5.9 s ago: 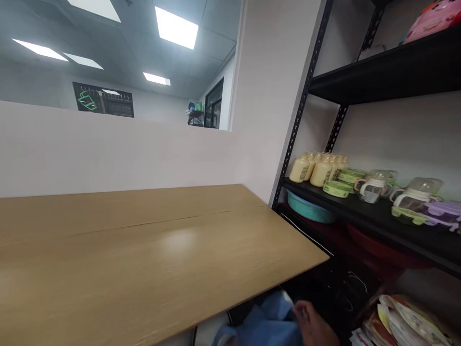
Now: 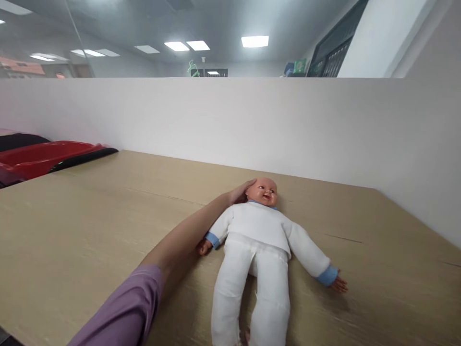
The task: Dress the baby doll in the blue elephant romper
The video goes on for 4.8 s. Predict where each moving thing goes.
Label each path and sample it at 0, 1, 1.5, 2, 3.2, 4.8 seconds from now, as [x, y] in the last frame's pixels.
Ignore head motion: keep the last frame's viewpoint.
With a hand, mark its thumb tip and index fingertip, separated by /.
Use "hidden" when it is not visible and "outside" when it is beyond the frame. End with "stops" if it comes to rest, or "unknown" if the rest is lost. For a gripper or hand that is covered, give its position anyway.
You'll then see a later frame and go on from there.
baby doll in white clothes: [257, 240] [254, 232] [256, 236] stops
left hand: [256, 180]/[264, 192] [260, 179]/[266, 196] [266, 200]/[264, 201] unknown

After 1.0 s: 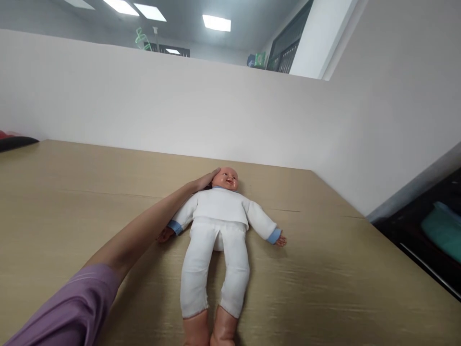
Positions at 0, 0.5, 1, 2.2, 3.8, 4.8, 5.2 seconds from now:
left hand: [223, 167]/[229, 183] [225, 187]/[224, 188] unknown

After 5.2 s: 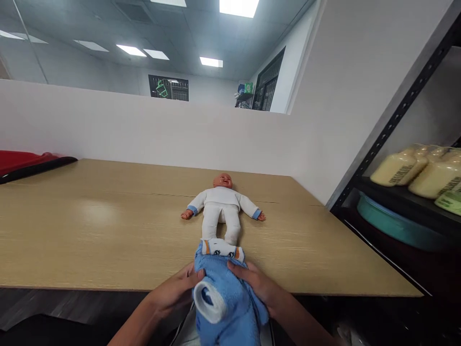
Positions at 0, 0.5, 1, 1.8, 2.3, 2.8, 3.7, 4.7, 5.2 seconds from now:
blue elephant romper: [226, 293] [218, 285] [216, 267] [218, 266] [218, 242] [217, 230] [216, 240] [227, 247] [235, 254]
left hand: [207, 274]/[213, 280] [205, 296]/[213, 273] [202, 251]/[207, 241] [202, 255]/[203, 240] [203, 228]/[208, 217] [198, 210]/[208, 214] [206, 214]/[207, 215] [223, 248]/[230, 247] [239, 243]/[235, 250]
right hand: [227, 263]/[215, 264] [213, 271]/[208, 259] [210, 258]/[210, 242] [221, 258]/[214, 238] [216, 230]/[210, 219] unknown

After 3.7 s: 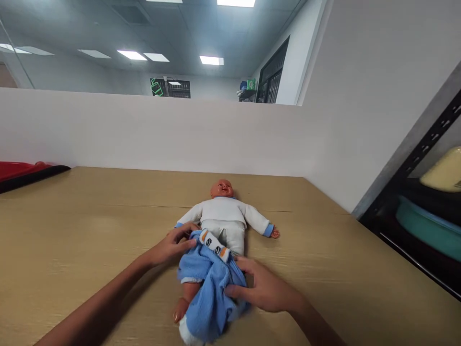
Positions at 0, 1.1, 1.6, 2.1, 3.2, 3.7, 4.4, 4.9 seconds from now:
blue elephant romper: [212, 282] [229, 296] [241, 304] [250, 302] [240, 269] [235, 257] [242, 250] [238, 246]
left hand: [199, 242]/[203, 239] [221, 305]/[234, 294] [246, 292]/[240, 296] unknown
right hand: [226, 290]/[219, 278] [238, 307]/[233, 273] [254, 292]/[249, 279] [267, 294]/[260, 284] [257, 250]/[255, 248] [255, 233]/[252, 236] [253, 224]/[250, 221] [250, 221]/[246, 217]

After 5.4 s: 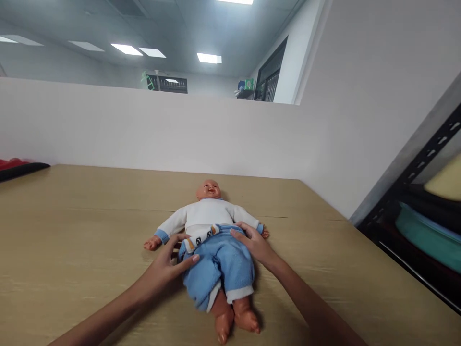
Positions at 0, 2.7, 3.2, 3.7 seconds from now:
blue elephant romper: [219, 258] hidden [206, 254] [214, 257]

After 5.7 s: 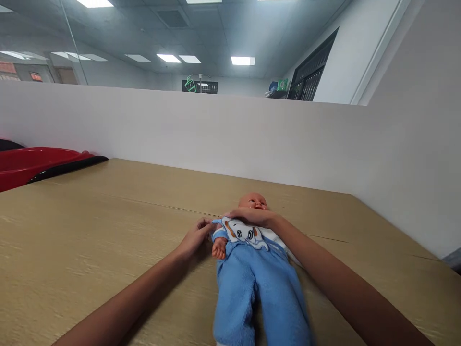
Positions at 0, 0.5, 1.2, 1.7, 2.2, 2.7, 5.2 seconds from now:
blue elephant romper: [254, 269] [252, 270] [255, 267] [255, 270] [253, 268] [262, 281] [250, 266]
left hand: [220, 223]/[214, 228] [229, 236]/[217, 239] [198, 241]/[192, 245] [201, 237]/[194, 238] [201, 235]/[193, 235] [285, 247]/[286, 240] [269, 216]/[270, 217]
right hand: [223, 218]/[224, 222] [217, 223]/[218, 218] [249, 213]/[243, 212] [263, 230]/[257, 230] [294, 255]/[293, 255] [321, 281]/[317, 254] unknown

